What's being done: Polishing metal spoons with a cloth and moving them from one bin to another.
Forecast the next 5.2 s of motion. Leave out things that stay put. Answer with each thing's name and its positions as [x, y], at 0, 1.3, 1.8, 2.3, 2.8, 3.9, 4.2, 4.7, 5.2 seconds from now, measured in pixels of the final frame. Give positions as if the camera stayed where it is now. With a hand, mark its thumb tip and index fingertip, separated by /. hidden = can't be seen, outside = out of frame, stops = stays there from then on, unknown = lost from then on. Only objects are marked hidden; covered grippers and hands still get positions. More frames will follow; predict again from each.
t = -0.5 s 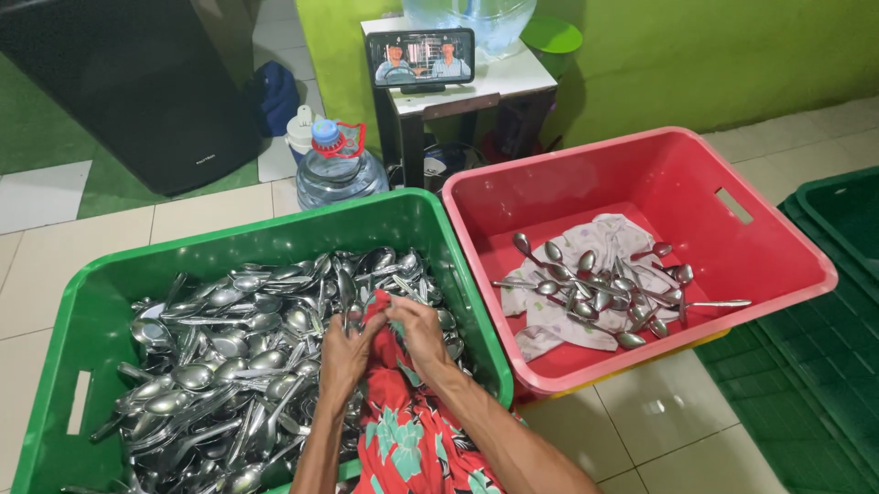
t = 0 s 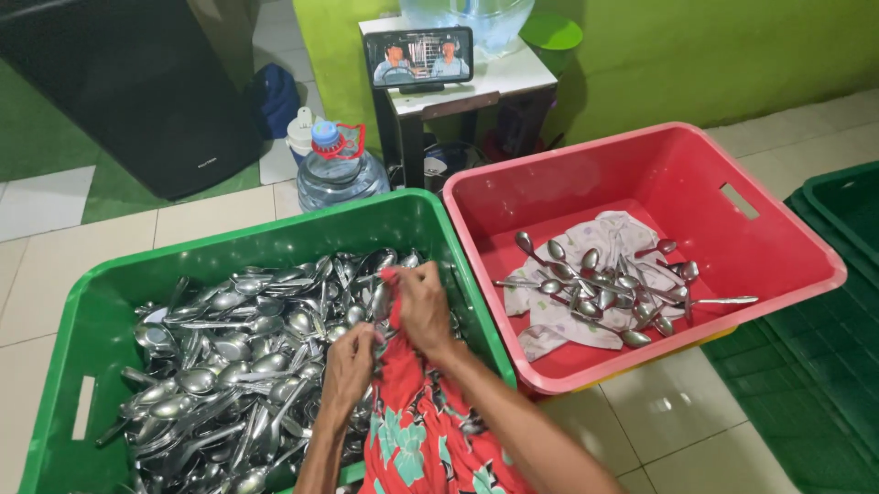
red floral cloth: [416, 405] [417, 416] [417, 410] [423, 415] [408, 415] [419, 427] [414, 420] [408, 398] [413, 434]
large metal spoon: [378, 307] [386, 305] [377, 303] [404, 332] [364, 300] [337, 330] [305, 328] [305, 321] [331, 324]
left hand: [371, 324]/[383, 344] [377, 330]/[382, 333] [386, 322]/[398, 332] [406, 339]/[409, 353] [355, 322]/[348, 333] [324, 320]/[327, 311] [276, 321]/[282, 318] [295, 320]/[306, 331] [331, 318]/[343, 318]
right hand: [400, 276]/[388, 268] [420, 277]/[419, 280] [391, 299]/[386, 285] [401, 296]/[394, 300] [382, 312]/[381, 319] [363, 331]/[350, 303] [374, 336]/[368, 327] [411, 294]/[406, 285] [348, 337]/[340, 341]

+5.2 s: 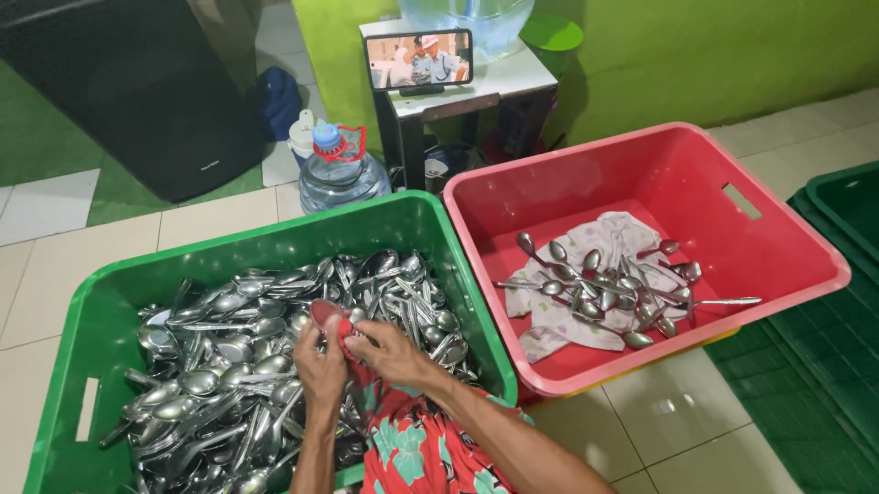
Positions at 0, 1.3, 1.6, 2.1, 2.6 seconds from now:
red floral cloth: [415, 436] [420, 438] [425, 425] [422, 430] [419, 416]
large metal spoon: [334, 327] [373, 332] [365, 329] [313, 342] [651, 248]
left hand: [334, 321]/[345, 320] [368, 342]/[379, 336] [358, 343]/[361, 326] [317, 346]/[318, 328] [389, 283]/[360, 270]
right hand: [350, 339]/[342, 344] [379, 312]/[382, 313] [401, 285]/[399, 280] [394, 306]/[398, 301] [407, 296]/[404, 298]

